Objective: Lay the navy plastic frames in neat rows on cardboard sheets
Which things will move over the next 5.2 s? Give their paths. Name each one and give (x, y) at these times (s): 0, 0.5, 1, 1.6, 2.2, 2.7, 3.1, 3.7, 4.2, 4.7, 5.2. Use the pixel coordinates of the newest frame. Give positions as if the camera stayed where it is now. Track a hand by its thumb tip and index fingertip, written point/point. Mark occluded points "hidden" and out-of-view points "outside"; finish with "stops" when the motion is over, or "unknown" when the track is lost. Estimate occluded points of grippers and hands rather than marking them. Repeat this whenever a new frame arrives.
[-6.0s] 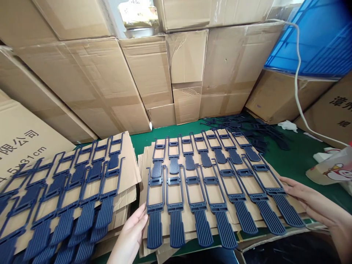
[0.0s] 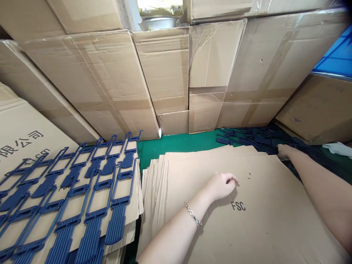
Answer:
bunch of navy plastic frames: (275, 144) (272, 146) (277, 142) (291, 129) (325, 114) (341, 258) outside outside outside outside outside
navy plastic frame: hidden hidden hidden hidden hidden hidden (194, 147) (186, 204) (186, 208) (188, 207) (187, 206)
left hand: (231, 182)/(240, 187) (230, 182)/(239, 185) (230, 180)/(237, 183) (235, 178)/(234, 181) (228, 169)/(225, 164) (228, 165)/(227, 162) (209, 158)/(209, 161) (187, 236)/(176, 212) outside/(197, 237) outside/(198, 239) outside/(193, 232)

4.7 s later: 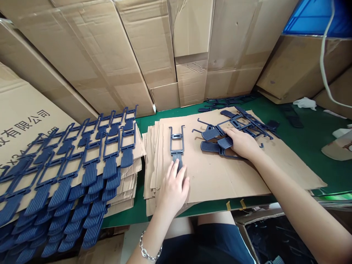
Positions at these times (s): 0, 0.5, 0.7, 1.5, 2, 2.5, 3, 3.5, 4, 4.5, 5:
bunch of navy plastic frames: (231, 134) (231, 133) (232, 134) (234, 140) (232, 141) (237, 142) (235, 143) (239, 154) (242, 162) stops
navy plastic frame: (177, 149) (176, 148) (175, 147) (171, 142) stops
navy plastic frame: hidden hidden hidden (217, 138) (211, 141) (218, 143) (207, 142) (192, 133) (196, 137) (191, 140) (186, 138)
navy plastic frame: hidden hidden hidden hidden hidden hidden hidden (216, 151) (214, 161) stops
navy plastic frame: (221, 150) (221, 150) (221, 150) (224, 162) (218, 162) (217, 162) (216, 162) (217, 169) (222, 180) stops
left hand: (186, 178)/(185, 167) (186, 178)/(181, 164) (187, 176)/(180, 161) (188, 170)/(176, 154) (189, 172)/(187, 156) (199, 174)/(195, 151) (205, 142)/(210, 140) (195, 136)/(194, 126) (199, 147)/(196, 142) (198, 158)/(195, 144) (197, 155)/(191, 142)
right hand: (231, 140)/(221, 129) (230, 140)/(221, 130) (230, 140)/(221, 130) (228, 147)/(215, 139) (225, 151)/(218, 140) (231, 157)/(224, 146) (228, 155)/(225, 138) (225, 164)/(220, 157) (227, 168)/(227, 166) stops

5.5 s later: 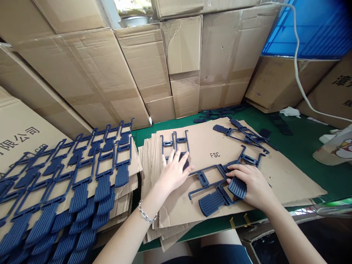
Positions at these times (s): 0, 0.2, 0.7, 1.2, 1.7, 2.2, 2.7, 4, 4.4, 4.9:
navy plastic frame: (213, 175) (213, 175) (213, 175) (213, 175) (213, 175) (212, 175) (185, 168) (164, 205) (153, 198) (163, 197)
left hand: (193, 165)/(187, 153) (188, 166)/(184, 155) (186, 164)/(182, 154) (186, 164)/(182, 154) (189, 164)/(187, 153) (215, 173)/(213, 167) (185, 167)/(192, 168) (156, 203)/(166, 196) (153, 205)/(156, 194) (172, 198)/(168, 182)
right hand: (230, 179)/(228, 177) (229, 179)/(228, 177) (230, 180)/(227, 177) (229, 180)/(227, 177) (229, 180)/(227, 177) (234, 181)/(226, 171) (238, 181)/(227, 168) stops

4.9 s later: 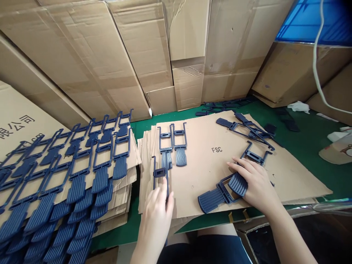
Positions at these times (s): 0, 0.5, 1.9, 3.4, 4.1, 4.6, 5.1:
bunch of navy plastic frames: (246, 169) (247, 170) (247, 170) (247, 170) (235, 172) (234, 173) (237, 171)
navy plastic frame: (161, 191) (165, 191) (166, 188) (166, 184) stops
navy plastic frame: (226, 191) (226, 191) (226, 191) (226, 191) (219, 197) (218, 197) (219, 195)
left hand: (170, 193)/(166, 177) (176, 193)/(175, 179) (175, 194)/(175, 178) (160, 169)/(165, 163) (197, 177)/(195, 162) (201, 176)/(191, 160) (214, 217)/(219, 188)
right hand: (238, 178)/(229, 165) (241, 178)/(229, 165) (241, 178)/(229, 165) (239, 177)/(232, 172) (228, 179)/(222, 177) stops

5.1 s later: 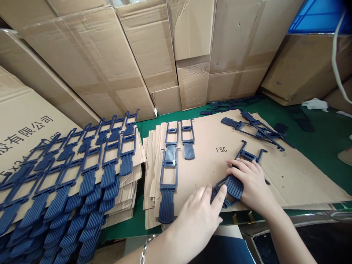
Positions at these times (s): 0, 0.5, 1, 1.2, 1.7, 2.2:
bunch of navy plastic frames: (242, 171) (251, 168) stops
navy plastic frame: (222, 194) (214, 199) (212, 197) (213, 192) (211, 192) (189, 185)
left hand: (216, 216)/(222, 188) (193, 226)/(210, 210) (206, 232)/(211, 206) (202, 234)/(211, 201) (214, 231)/(224, 217) (194, 220)/(208, 206)
right hand: (232, 179)/(227, 176) (232, 188)/(235, 174) (232, 180)/(236, 168) (231, 180)/(233, 163) (237, 175)/(232, 163) (235, 175)/(233, 163)

